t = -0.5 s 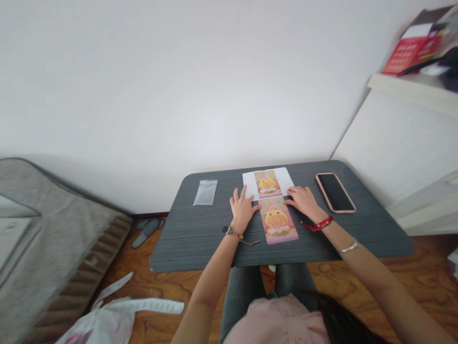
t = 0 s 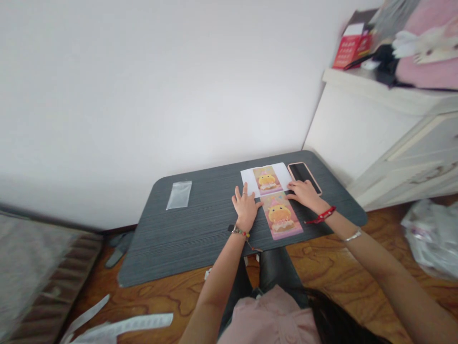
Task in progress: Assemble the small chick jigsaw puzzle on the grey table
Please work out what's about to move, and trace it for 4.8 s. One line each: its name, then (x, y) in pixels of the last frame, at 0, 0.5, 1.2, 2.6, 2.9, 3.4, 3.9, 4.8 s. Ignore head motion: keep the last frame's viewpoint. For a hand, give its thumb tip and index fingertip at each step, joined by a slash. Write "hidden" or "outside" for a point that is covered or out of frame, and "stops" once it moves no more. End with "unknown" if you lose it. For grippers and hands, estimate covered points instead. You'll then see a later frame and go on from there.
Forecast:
white paper sheet with chick jigsaw puzzle: (266, 179) (272, 178) (273, 178) (278, 179) stops
chick picture card: (281, 215) (287, 213) (288, 215) (294, 217) stops
smartphone in pink case: (304, 178) (304, 178) (309, 167) (315, 167) stops
left hand: (260, 203)/(255, 196) (267, 202)/(262, 195) (267, 203)/(261, 195) (272, 204)/(267, 196) (264, 204)/(257, 194) (245, 241)/(235, 257) (262, 231)/(261, 228) (272, 228)/(272, 220)
right hand: (285, 196)/(289, 192) (291, 196)/(295, 191) (306, 172)/(309, 167) (298, 196)/(296, 186) (311, 189)/(308, 181) (344, 230)/(350, 246) (323, 216)/(321, 220) (319, 216)/(316, 216)

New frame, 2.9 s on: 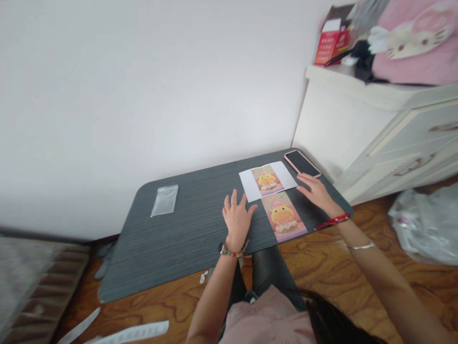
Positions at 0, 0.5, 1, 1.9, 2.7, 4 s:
left hand: (252, 206)/(246, 195) (233, 245)/(223, 262) (252, 233)/(251, 229) (261, 229)/(261, 221) stops
right hand: (299, 187)/(296, 180) (332, 226)/(338, 242) (311, 214)/(310, 217) (308, 214)/(305, 213) (307, 213)/(304, 211) (314, 195)/(311, 193)

